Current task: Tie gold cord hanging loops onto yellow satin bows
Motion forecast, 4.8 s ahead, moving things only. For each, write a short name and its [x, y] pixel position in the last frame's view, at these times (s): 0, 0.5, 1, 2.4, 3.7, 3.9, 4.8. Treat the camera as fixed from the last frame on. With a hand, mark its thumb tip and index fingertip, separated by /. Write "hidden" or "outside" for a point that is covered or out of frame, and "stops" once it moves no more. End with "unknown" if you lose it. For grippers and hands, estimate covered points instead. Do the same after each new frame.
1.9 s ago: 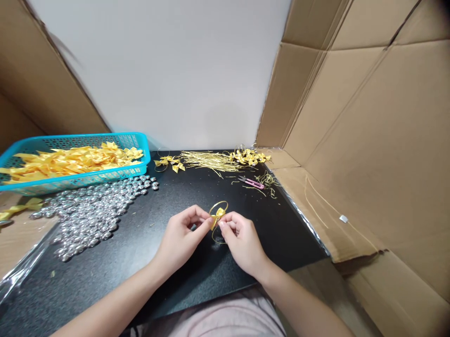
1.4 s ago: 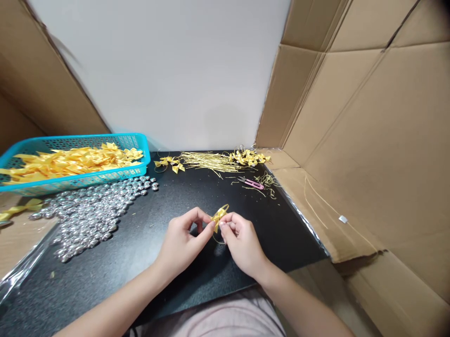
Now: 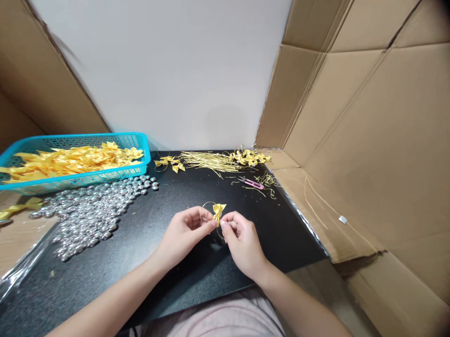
left hand: [219, 221]/[213, 223] [216, 219]/[210, 223] [218, 221]/[212, 227] [215, 215]/[213, 226] [216, 219]/[214, 227] [217, 219]/[214, 229] [218, 223]/[209, 231]

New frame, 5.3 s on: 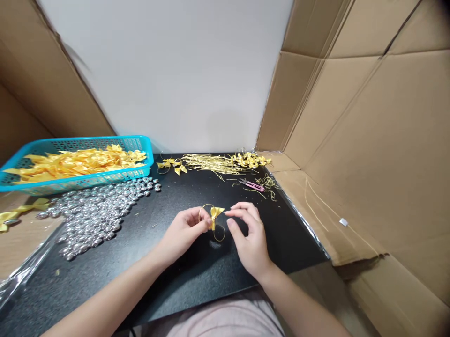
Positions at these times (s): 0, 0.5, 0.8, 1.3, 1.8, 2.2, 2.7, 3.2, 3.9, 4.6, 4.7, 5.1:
yellow satin bow: [215, 215] [218, 229] [215, 225] [211, 226] [212, 227] [212, 229] [210, 232] stops
gold cord: [219, 238] [221, 244] [222, 226] [228, 220] [218, 236] [220, 227] [218, 211] [222, 201] [227, 202] [229, 208] stops
left hand: [216, 221]/[208, 229] [214, 230]/[211, 237] [214, 224]/[206, 231] [212, 226]/[202, 231] [211, 226]/[205, 231] [212, 229]/[203, 233] [206, 235]/[202, 237] [205, 236]/[198, 238] [206, 233]/[200, 234] [208, 235]/[212, 236] [207, 235]/[213, 234] [208, 233]/[208, 237]
right hand: [229, 221]/[223, 217] [222, 223]/[219, 227] [237, 218]/[234, 223] [245, 207]/[246, 204] [231, 227]/[231, 223] [225, 222]/[226, 218] [224, 186]/[228, 184] [236, 154]/[243, 153] [241, 156]/[245, 156] [238, 166]/[241, 168] [240, 164]/[244, 166] [248, 164]/[250, 167]

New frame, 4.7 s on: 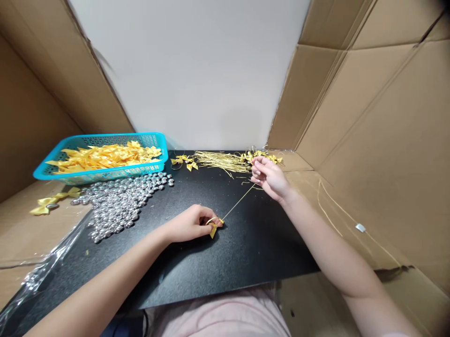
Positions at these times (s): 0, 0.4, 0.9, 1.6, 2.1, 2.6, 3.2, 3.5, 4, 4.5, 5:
yellow satin bow: [216, 227] [216, 227] [217, 217] [222, 224] [219, 230] [218, 225] [219, 229] [218, 230] [211, 227] [206, 231] [210, 236]
gold cord: [239, 201] [239, 204] [235, 217] [227, 233] [225, 239] [228, 233] [232, 233] [227, 241] [230, 229] [250, 225] [257, 227]
left hand: [217, 229]/[222, 230] [218, 228]/[217, 232] [218, 215]/[214, 214] [213, 232]/[215, 240] [215, 233]/[209, 238] [220, 228]/[224, 226] [222, 231]/[222, 233] [220, 232]/[220, 235] [210, 229]/[217, 235] [211, 232]/[217, 233] [211, 237]/[219, 236]
right hand: [251, 162]/[254, 164] [260, 162]/[261, 165] [239, 197]/[238, 195] [227, 221]/[225, 225] [227, 223]/[224, 227] [222, 233]/[222, 233] [227, 231]/[224, 237] [228, 230]/[225, 237] [248, 233]/[253, 240] [295, 220]/[299, 225] [334, 223]/[332, 226]

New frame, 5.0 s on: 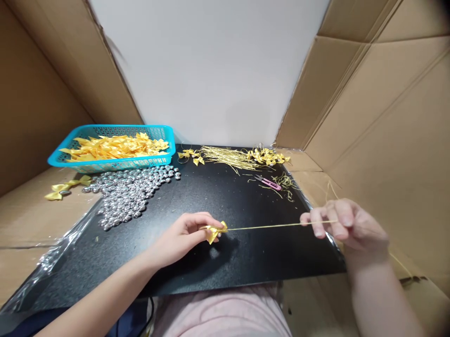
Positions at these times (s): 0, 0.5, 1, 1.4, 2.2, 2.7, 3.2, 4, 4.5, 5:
yellow satin bow: [216, 231] [220, 227] [226, 231] [225, 213] [220, 217] [223, 217] [221, 222] [224, 220] [226, 222] [221, 221]
gold cord: [266, 227] [233, 247] [228, 246] [227, 222] [229, 242] [230, 242] [231, 237] [228, 223] [235, 223] [231, 232]
left hand: [217, 232]/[225, 232] [221, 229]/[224, 217] [222, 238]/[227, 231] [224, 215]/[224, 212] [222, 217]/[223, 214] [221, 218]/[222, 208] [220, 218]/[222, 215] [217, 225]/[226, 221] [219, 227]/[224, 224] [223, 223]/[223, 214]
right hand: [350, 228]/[348, 231] [255, 229]/[250, 238] [231, 230]/[227, 230] [229, 211]/[226, 215] [227, 212]/[225, 218] [232, 210]/[224, 215] [230, 220]/[224, 223] [232, 222]/[225, 223] [230, 222]/[231, 227] [229, 223]/[228, 228]

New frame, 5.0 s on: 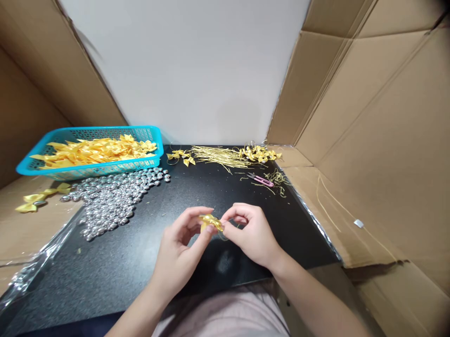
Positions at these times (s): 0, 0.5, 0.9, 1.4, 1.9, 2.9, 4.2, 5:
yellow satin bow: [212, 223] [202, 213] [208, 213] [217, 219] [216, 220] [214, 221] [220, 228] [223, 229]
gold cord: [223, 233] [234, 229] [215, 237] [219, 243] [215, 237] [214, 245] [218, 224] [218, 223]
left hand: [214, 224]/[214, 215] [206, 210]/[202, 214] [209, 211]/[208, 214] [216, 222]/[217, 224] [214, 219]/[214, 225] [208, 228]/[206, 216] [211, 231]/[209, 232] [212, 233]/[212, 237]
right hand: [221, 224]/[220, 229] [274, 223]/[273, 240] [225, 246]/[226, 249] [217, 223]/[228, 226] [214, 226]/[221, 222] [224, 233]/[215, 240] [220, 197]/[222, 204] [215, 197]/[220, 203]

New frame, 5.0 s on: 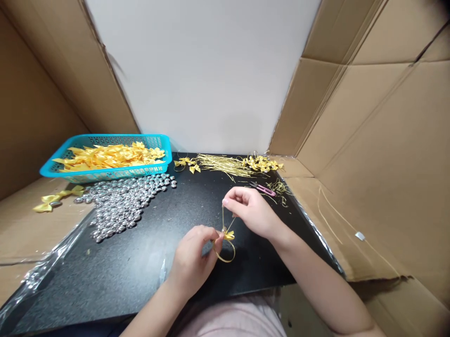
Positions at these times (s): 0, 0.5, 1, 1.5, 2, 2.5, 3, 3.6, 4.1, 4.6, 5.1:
yellow satin bow: [228, 235] [216, 227] [226, 235] [218, 229] [217, 231] [221, 233] [215, 225] [213, 223] [215, 229] [218, 230] [215, 226]
gold cord: [224, 228] [217, 245] [222, 233] [218, 254] [219, 255] [219, 256] [215, 245] [214, 249] [217, 257] [220, 264] [212, 250]
left hand: [218, 238]/[217, 242] [208, 231]/[203, 225] [216, 237]/[217, 239] [208, 234]/[204, 233] [210, 235]/[208, 232] [210, 236]/[208, 239] [204, 230]/[211, 227] [203, 229]/[209, 225] [202, 236]/[209, 234] [204, 240]/[214, 238] [204, 230]/[209, 228]
right hand: [223, 203]/[227, 209] [225, 229]/[241, 234] [219, 204]/[231, 207] [225, 213]/[232, 213] [222, 229]/[224, 237] [224, 217]/[223, 224] [227, 260]/[223, 268] [233, 239]/[232, 234] [211, 233]/[207, 255] [211, 246]/[213, 260] [214, 261]/[215, 265]

